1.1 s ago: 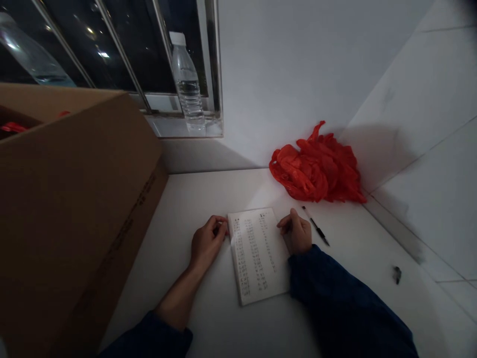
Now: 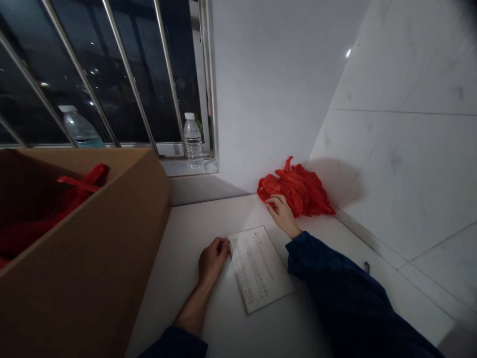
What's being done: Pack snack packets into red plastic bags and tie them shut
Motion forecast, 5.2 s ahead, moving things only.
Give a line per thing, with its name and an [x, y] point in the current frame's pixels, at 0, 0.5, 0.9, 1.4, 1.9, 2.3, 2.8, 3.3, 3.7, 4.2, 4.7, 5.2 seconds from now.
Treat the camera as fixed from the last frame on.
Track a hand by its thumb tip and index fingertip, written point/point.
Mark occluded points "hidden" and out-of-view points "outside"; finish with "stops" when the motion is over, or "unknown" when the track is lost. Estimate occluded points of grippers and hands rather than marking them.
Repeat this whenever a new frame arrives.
red plastic bag with snack packets: [280, 192] [277, 196] [252, 229] [258, 249] [237, 231] [242, 239] [246, 243] [257, 253] [254, 259] [251, 252] [252, 256] [255, 257]
left hand: [228, 241]/[229, 247] [228, 242]/[230, 246] [226, 239]/[226, 235] [254, 251]/[252, 243] [222, 231]/[222, 231] [228, 232]/[225, 241] [234, 235]/[233, 247] [250, 252]/[254, 253] [250, 250]/[249, 255] [231, 238]/[231, 243] [241, 245]/[241, 234] [240, 243]/[242, 242]
right hand: [267, 205]/[266, 203] [273, 191]/[274, 185] [268, 225]/[267, 225] [266, 245]/[263, 239] [280, 236]/[276, 234] [281, 235]/[277, 233] [279, 238]/[276, 234] [263, 248]/[262, 237] [263, 250]/[262, 251] [276, 241]/[276, 242] [274, 247]/[276, 246] [276, 241]/[274, 245]

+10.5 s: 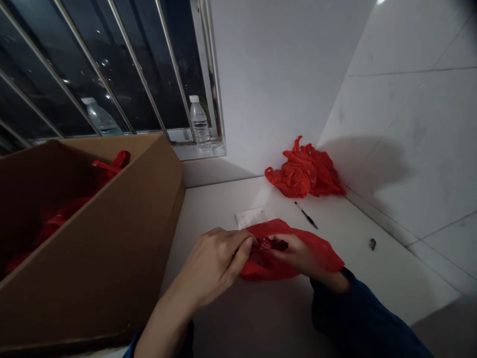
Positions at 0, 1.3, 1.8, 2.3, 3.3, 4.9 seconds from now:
left hand: [252, 242]/[251, 255] [254, 243]/[257, 253] [251, 241]/[256, 251] [250, 249]/[261, 252] [247, 243]/[253, 246] [251, 244]/[254, 248]

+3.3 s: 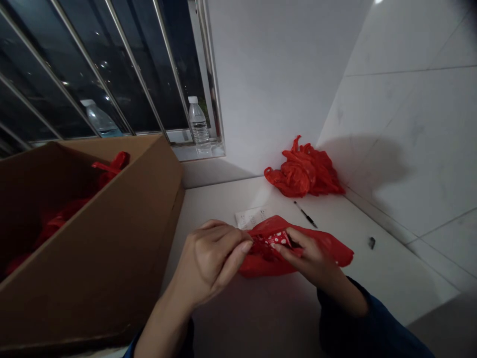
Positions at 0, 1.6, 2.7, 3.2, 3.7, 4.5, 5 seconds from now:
red plastic bag with snack packets: [277, 248] [274, 251] [270, 249] [275, 254] [273, 254] [271, 260] [269, 260]
left hand: [245, 242]/[252, 246] [249, 243]/[252, 247] [246, 241]/[249, 246] [253, 246]/[251, 252] [258, 254]/[259, 254] [255, 247]/[255, 250] [253, 244]/[253, 245]
right hand: [277, 243]/[278, 247] [265, 248]/[256, 249] [277, 246]/[269, 237] [270, 266]/[264, 265] unknown

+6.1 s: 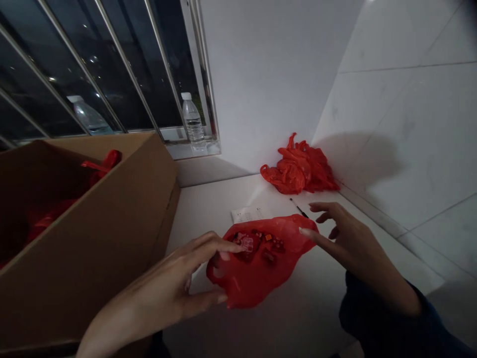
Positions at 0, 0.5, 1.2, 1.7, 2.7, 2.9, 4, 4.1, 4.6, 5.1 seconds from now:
red plastic bag with snack packets: [259, 261] [263, 246] [249, 231] [251, 241] [252, 234] [245, 230] [258, 236] [265, 237] [238, 223] [235, 230]
left hand: [221, 294]/[238, 250] [224, 243]/[221, 254] [236, 196]/[246, 191] [256, 215]/[255, 198] [248, 205]/[253, 193] [224, 192]/[230, 186] [261, 229]/[246, 183] [267, 238]/[258, 194] [242, 197]/[240, 207] [240, 192]/[237, 209]
right hand: [306, 228]/[313, 210] [304, 220]/[310, 224] [247, 213]/[254, 174] [248, 197]/[236, 202] [264, 209]/[258, 211] [266, 218]/[267, 223] [265, 190]/[262, 199] [270, 187]/[266, 195] [237, 258]/[230, 202] [232, 252]/[223, 227]

